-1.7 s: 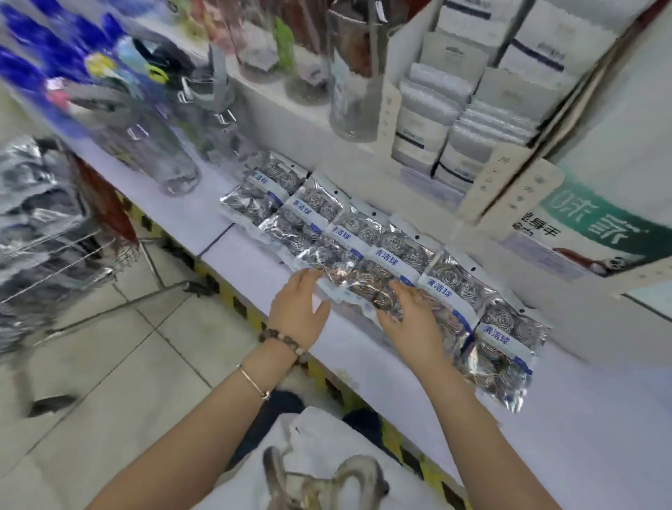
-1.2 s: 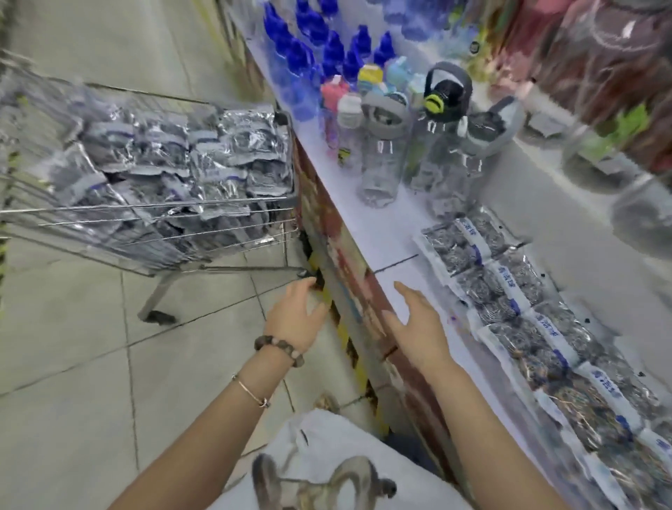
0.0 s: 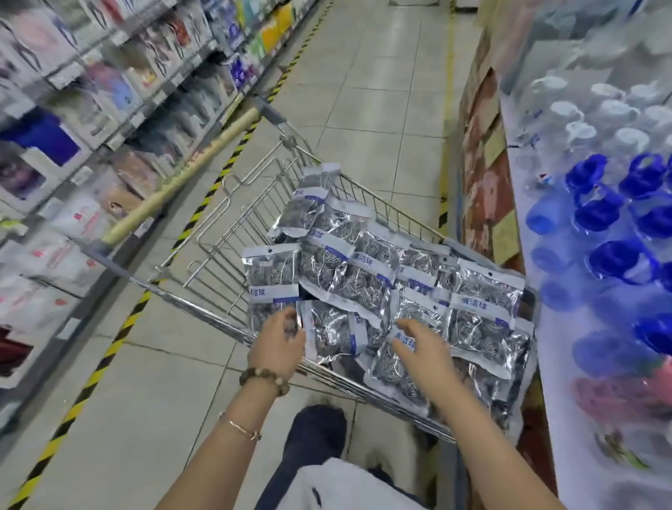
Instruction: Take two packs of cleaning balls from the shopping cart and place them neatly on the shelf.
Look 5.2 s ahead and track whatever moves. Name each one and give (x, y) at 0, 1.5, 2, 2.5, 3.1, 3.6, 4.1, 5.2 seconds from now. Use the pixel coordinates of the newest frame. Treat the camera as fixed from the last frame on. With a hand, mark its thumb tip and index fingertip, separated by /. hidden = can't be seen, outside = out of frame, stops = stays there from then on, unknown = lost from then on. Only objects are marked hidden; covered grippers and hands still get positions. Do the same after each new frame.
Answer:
silver pack of steel cleaning balls: (328, 248) (312, 256) (353, 277) (411, 361) outside outside outside outside
silver pack of steel cleaning balls: (370, 272) (391, 264) (421, 317) (466, 460) outside outside outside outside
left hand: (303, 325)/(295, 309) (314, 240)/(297, 240) (364, 255)/(349, 252) (433, 339)/(413, 327) outside outside outside outside
right hand: (390, 339)/(393, 318) (405, 272)/(425, 269) (439, 324)/(471, 336) (484, 482)/(510, 503) outside outside outside outside

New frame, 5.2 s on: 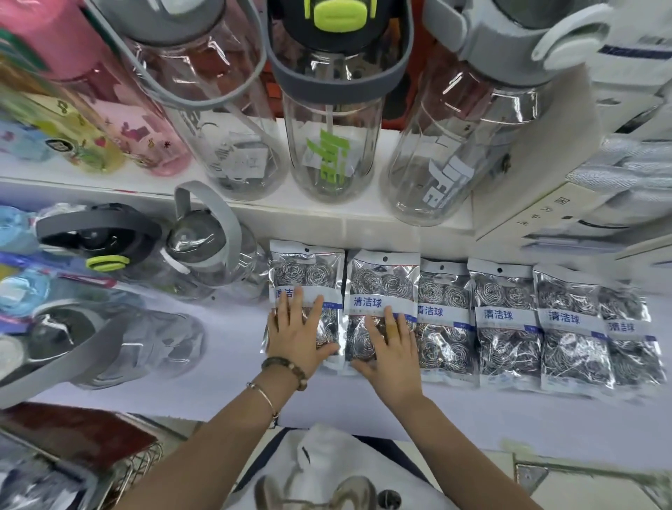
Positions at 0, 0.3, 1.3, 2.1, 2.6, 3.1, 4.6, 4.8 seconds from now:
left hand: (339, 340)/(319, 291) (337, 361)/(316, 306) (207, 424)/(174, 407) outside outside outside outside outside
right hand: (350, 363)/(365, 318) (351, 351)/(363, 306) (280, 373)/(265, 340) outside outside outside outside outside

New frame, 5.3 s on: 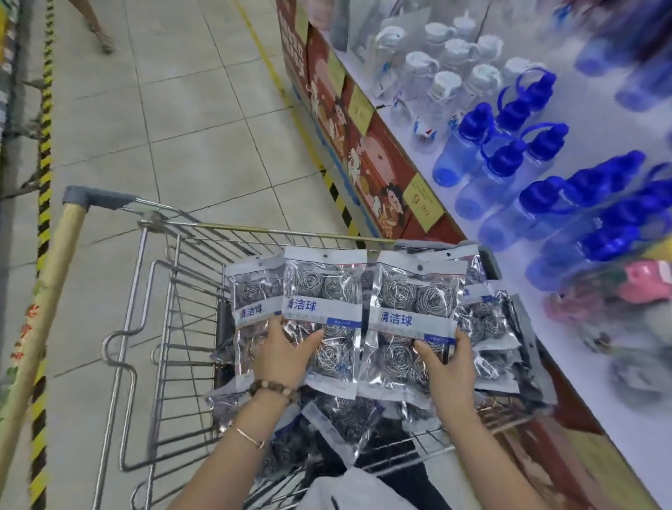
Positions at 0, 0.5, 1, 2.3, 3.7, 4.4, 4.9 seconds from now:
silver pack of steel cleaning balls: (320, 320) (459, 371) outside outside outside outside outside
silver pack of steel cleaning balls: (413, 328) (564, 425) outside outside outside outside outside
left hand: (319, 328)/(280, 318) (457, 380)/(416, 345) outside outside outside outside outside
right hand: (413, 341)/(449, 324) (559, 439)/(591, 433) outside outside outside outside outside

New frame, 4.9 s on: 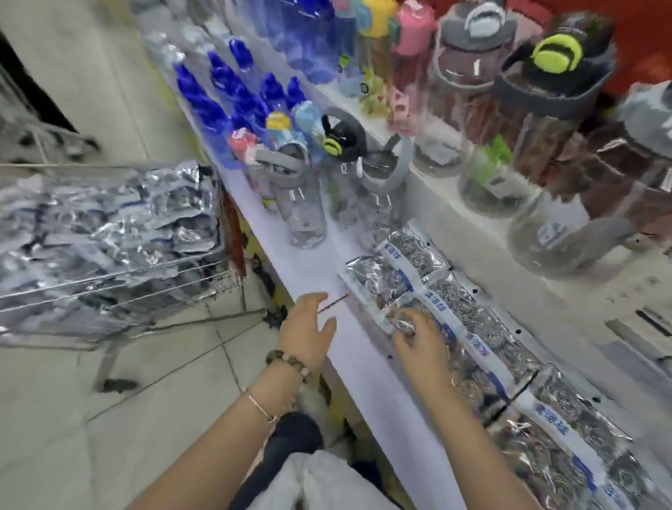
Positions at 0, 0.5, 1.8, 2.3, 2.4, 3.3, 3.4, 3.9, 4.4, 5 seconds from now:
silver pack of steel cleaning balls: hidden (87, 259) (87, 259) (95, 252) (92, 252) (33, 221) (39, 215) (78, 194) (147, 198) (283, 312)
silver pack of steel cleaning balls: hidden (145, 246) (145, 246) (155, 249) (149, 246) (111, 201) (109, 195) (141, 196) (200, 226) (325, 404)
left hand: (332, 314)/(327, 292) (144, 310)/(142, 294) (81, 251)/(71, 245) (91, 255)/(76, 248) (88, 254)/(75, 248) (27, 219)/(16, 237) (32, 213)/(24, 229) (70, 193)/(63, 198) (140, 197)/(138, 195) (275, 311)/(268, 295)
right hand: (396, 330)/(396, 309) (230, 282)/(236, 264) (147, 236)/(154, 238) (148, 243)/(186, 255) (144, 240)/(179, 250) (106, 195)/(122, 196) (108, 191)/(120, 190) (142, 192)/(159, 190) (203, 225)/(238, 224) (334, 413)/(386, 444)

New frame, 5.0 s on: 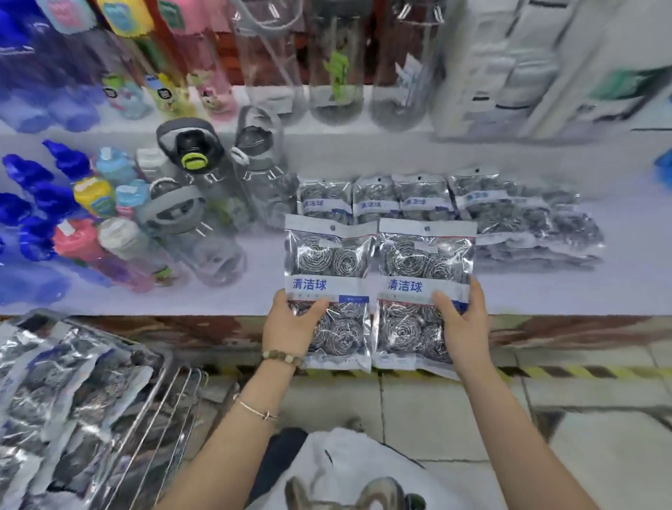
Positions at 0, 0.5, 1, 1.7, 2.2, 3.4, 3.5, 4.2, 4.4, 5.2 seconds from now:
silver pack of steel cleaning balls: (329, 292) (436, 256) (492, 212) (529, 197) (541, 201) (534, 202) (536, 201) (535, 196) (535, 196) hidden
silver pack of steel cleaning balls: (424, 295) (533, 280) (572, 241) (592, 208) (571, 215) (579, 209) (580, 207) (582, 204) (582, 204) hidden
left hand: (326, 297)/(299, 300) (440, 255)/(410, 245) (495, 210)/(468, 208) (535, 191)/(500, 194) (547, 201)/(506, 182) (557, 204)/(532, 186) (552, 202)/(530, 186) (484, 218)/(462, 203) (424, 262)/(399, 251) outside
right hand: (437, 288)/(470, 269) (548, 279)/(586, 269) (595, 231)/(618, 230) (603, 200)/(613, 195) (579, 210)/(586, 206) (574, 218)/(576, 200) (576, 216)/(576, 198) (507, 213)/(493, 189) (453, 239)/(434, 218) (226, 409)/(194, 396)

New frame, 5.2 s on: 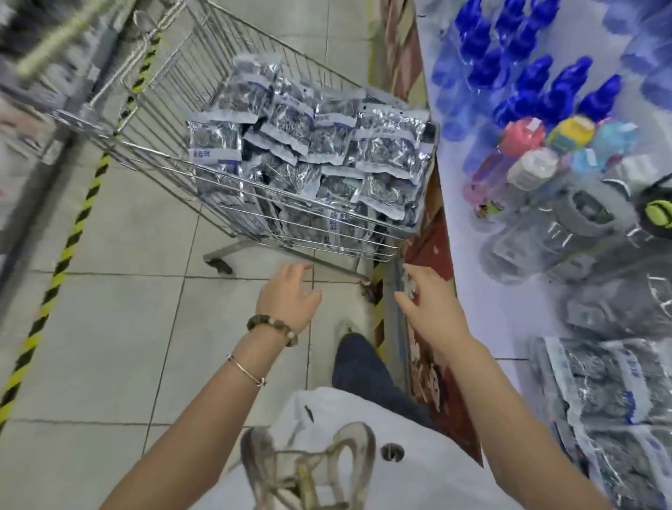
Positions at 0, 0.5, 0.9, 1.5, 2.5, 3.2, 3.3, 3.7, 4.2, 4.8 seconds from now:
silver pack of steel cleaning balls: (246, 88) (246, 88) (246, 88) (241, 86) (177, 94) (168, 100) (168, 101) (184, 96) (239, 94) (307, 114)
silver pack of steel cleaning balls: (215, 155) (215, 155) (215, 155) (215, 155) (233, 152) (224, 152) (223, 145) (242, 108) (294, 108) (362, 159)
left hand: (318, 284)/(310, 261) (298, 169)/(290, 158) (235, 131)/(230, 126) (205, 124)/(202, 116) (176, 89)/(160, 88) (170, 99)/(157, 102) (169, 99)/(158, 101) (184, 89)/(176, 97) (239, 81)/(233, 95) (310, 97)/(302, 111)
right hand: (397, 291)/(404, 262) (365, 165)/(368, 149) (307, 124)/(313, 115) (247, 93)/(269, 101) (228, 150)/(242, 159) (225, 149)/(236, 148) (221, 142)/(226, 142) (255, 98)/(257, 103) (317, 101)/(317, 103) (393, 166)/(386, 167)

